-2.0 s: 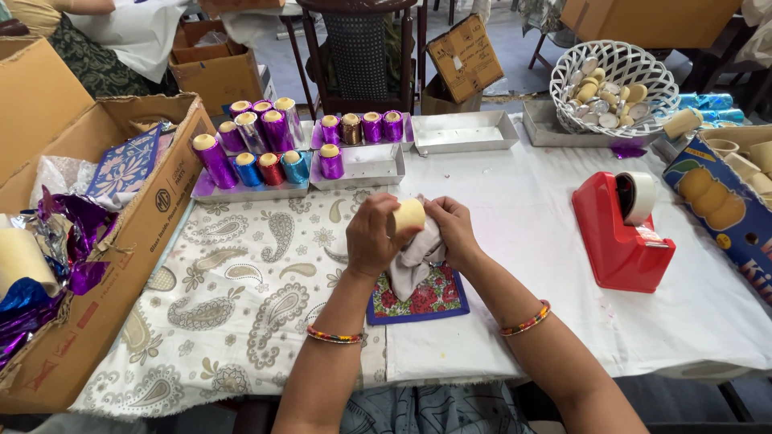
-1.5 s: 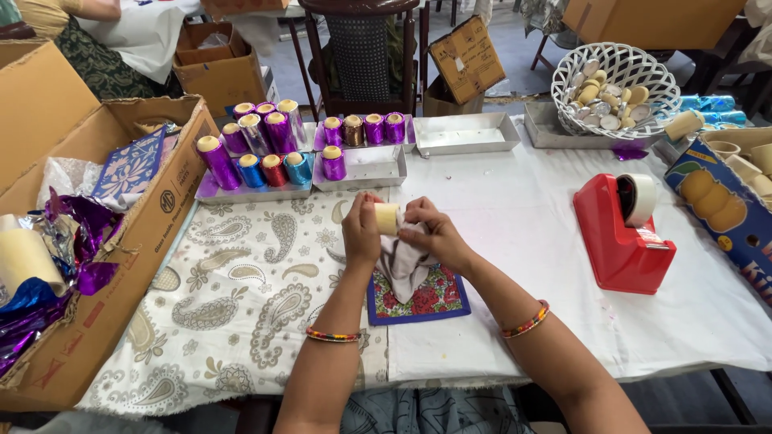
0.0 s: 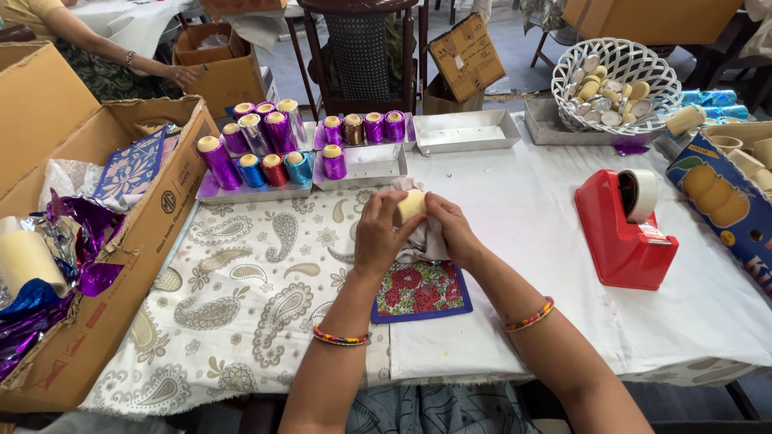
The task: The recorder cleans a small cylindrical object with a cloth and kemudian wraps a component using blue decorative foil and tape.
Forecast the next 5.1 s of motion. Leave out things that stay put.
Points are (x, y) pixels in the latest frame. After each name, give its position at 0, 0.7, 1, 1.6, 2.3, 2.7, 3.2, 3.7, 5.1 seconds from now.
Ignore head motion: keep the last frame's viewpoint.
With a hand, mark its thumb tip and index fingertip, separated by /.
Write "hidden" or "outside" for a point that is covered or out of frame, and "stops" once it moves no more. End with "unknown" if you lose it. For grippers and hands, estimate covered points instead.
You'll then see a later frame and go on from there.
small cream cylindrical candle shell: (410, 206) (382, 212) (381, 221) (396, 205) (402, 215) (392, 210) (386, 219) (409, 204) (417, 203)
pale pink wiping cloth: (422, 236) (402, 233) (393, 229) (410, 240) (414, 247) (404, 247) (404, 244) (433, 234) (424, 234)
left hand: (426, 219)/(402, 195) (369, 195)/(373, 199) (370, 194)/(385, 195) (406, 206)/(386, 189) (388, 196)/(393, 201) (379, 197)/(383, 201) (369, 194)/(387, 216) (416, 217)/(392, 194) (411, 215)/(411, 217)
right hand: (430, 196)/(412, 203) (398, 233)/(410, 205) (397, 244)/(400, 216) (416, 227)/(416, 208) (414, 235)/(404, 222) (412, 235)/(402, 210) (417, 232)/(406, 221) (436, 196)/(440, 193) (430, 196)/(427, 183)

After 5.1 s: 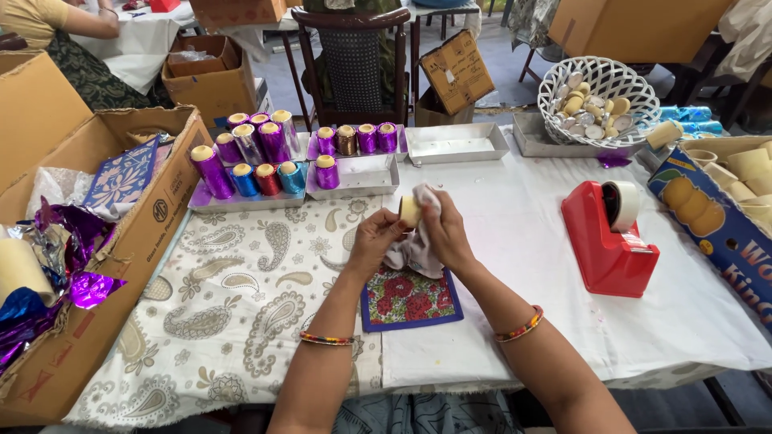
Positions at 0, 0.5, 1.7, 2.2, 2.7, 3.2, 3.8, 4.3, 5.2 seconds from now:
small cream cylindrical candle shell: (410, 212) (403, 210) (397, 219) (404, 220) (398, 219) (400, 215) (408, 228) (405, 235) (418, 223)
pale pink wiping cloth: (417, 242) (419, 245) (408, 260) (412, 262) (411, 262) (415, 257) (416, 263) (416, 268) (434, 272)
left hand: (404, 224)/(404, 226) (404, 224)/(389, 216) (391, 214)/(394, 219) (402, 222)/(400, 226) (389, 212)/(393, 213) (397, 221)/(389, 198) (409, 229)/(411, 213) (414, 245)/(400, 222) (421, 241)/(428, 234)
right hand: (423, 205)/(420, 192) (429, 200)/(416, 204) (406, 243)/(408, 204) (402, 241)/(405, 208) (400, 235)/(401, 215) (412, 217)/(419, 207) (427, 206)/(414, 216) (437, 203)/(403, 219) (434, 201)/(423, 230)

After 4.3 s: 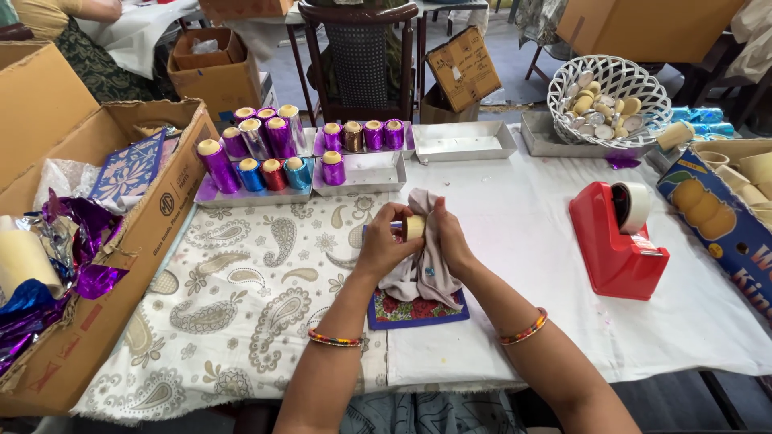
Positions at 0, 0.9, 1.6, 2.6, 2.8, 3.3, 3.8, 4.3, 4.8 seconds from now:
small cream cylindrical candle shell: (414, 228) (427, 216) (418, 219) (434, 218) (428, 218) (406, 238) (428, 220) (433, 223) (415, 211)
pale pink wiping cloth: (423, 262) (442, 265) (431, 263) (439, 262) (435, 263) (425, 264) (438, 260) (444, 267) (437, 260)
left hand: (422, 238)/(408, 215) (429, 234)/(437, 227) (428, 220)/(412, 216) (437, 233)/(424, 224) (434, 227)/(429, 219) (407, 212)/(420, 231) (430, 237)/(423, 227) (432, 240)/(421, 235) (421, 226)/(405, 197)
right hand: (447, 196)/(412, 211) (443, 194)/(432, 224) (433, 204)/(419, 214) (451, 192)/(445, 209) (445, 196)/(441, 212) (409, 241)/(413, 219) (440, 196)/(434, 204) (447, 191)/(448, 215) (439, 195)/(442, 188)

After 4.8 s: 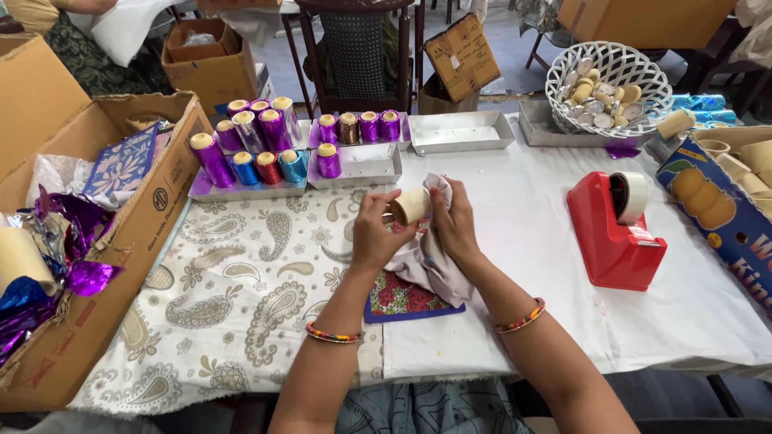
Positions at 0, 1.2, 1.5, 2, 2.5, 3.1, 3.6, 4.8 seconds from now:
small cream cylindrical candle shell: (410, 206) (384, 205) (395, 219) (406, 210) (392, 213) (385, 206) (406, 232) (399, 241)
pale pink wiping cloth: (432, 256) (422, 267) (423, 268) (431, 259) (431, 271) (466, 210) (499, 219) (499, 219)
left hand: (416, 221)/(399, 192) (365, 190)/(379, 196) (386, 196)/(392, 213) (416, 224)/(397, 203) (375, 195)/(383, 196) (387, 206)/(369, 220) (416, 253)/(402, 205) (376, 241)/(377, 223)
right hand: (434, 190)/(436, 183) (419, 203)/(410, 191) (408, 217)/(398, 204) (433, 190)/(428, 181) (407, 228)/(398, 226) (415, 217)/(432, 211) (415, 212)/(415, 206) (392, 266)/(386, 218)

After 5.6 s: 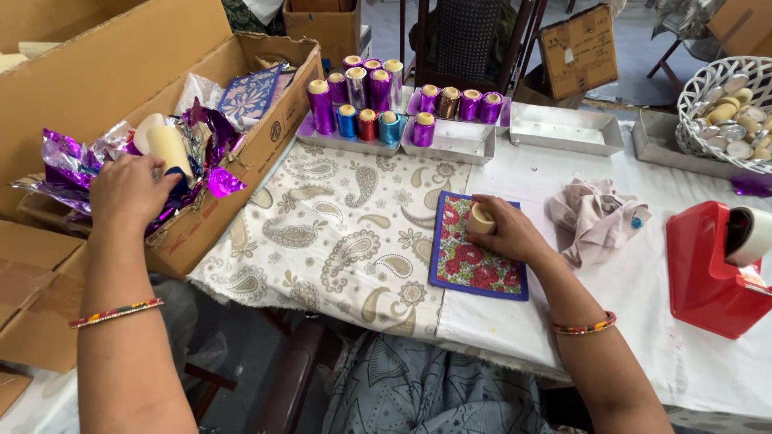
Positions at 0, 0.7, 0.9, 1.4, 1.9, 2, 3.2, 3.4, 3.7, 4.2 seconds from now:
small cream cylindrical candle shell: (481, 219) (482, 220) (482, 221) (537, 182) (497, 208) (495, 213) (481, 220) (481, 221) (482, 222) (487, 220)
blue foil sheet with silver backing: (172, 184) (190, 120) (319, 81) (468, 219) (476, 218) (479, 222) (479, 216) (483, 216) (483, 209) (490, 209)
left hand: (176, 175)/(161, 164) (164, 92)/(160, 96) (321, 107)/(323, 105) (474, 242)/(480, 241) (473, 254)/(477, 190) (465, 238)/(477, 182) (480, 246)/(483, 189) (479, 229)/(483, 200) (488, 255)/(485, 216) (478, 240)/(487, 216)
right hand: (470, 238)/(475, 196) (471, 240)/(476, 198) (474, 240)/(479, 199) (516, 187)/(555, 157) (497, 226)/(496, 187) (497, 233)/(491, 188) (483, 229)/(487, 207) (494, 237)/(506, 217) (506, 249)/(507, 245) (507, 242)/(509, 237)

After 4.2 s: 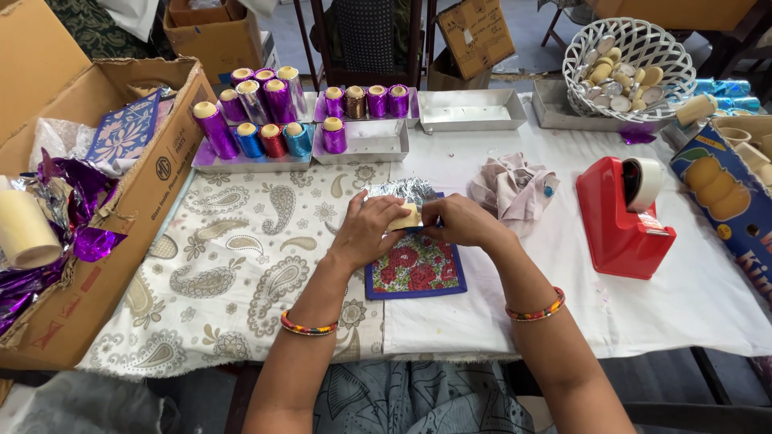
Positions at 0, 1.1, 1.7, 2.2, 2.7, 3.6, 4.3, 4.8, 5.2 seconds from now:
blue foil sheet with silver backing: (401, 206) (400, 211) (404, 220) (406, 219) (407, 219) (408, 219) (410, 220) (395, 218) (403, 221)
left hand: (401, 237)/(404, 212) (401, 229)/(395, 219) (399, 219)/(396, 215) (401, 220)/(399, 212) (402, 220)/(399, 212) (400, 212)/(400, 205) (401, 211)/(400, 209) (401, 205)/(391, 189) (400, 199)/(394, 190)
right hand: (428, 234)/(429, 228) (409, 232)/(419, 215) (411, 217)/(421, 211) (415, 218)/(423, 218) (414, 218)/(423, 221) (418, 210)/(429, 211) (419, 207)/(427, 211) (402, 235)/(402, 217) (406, 231)/(402, 207)

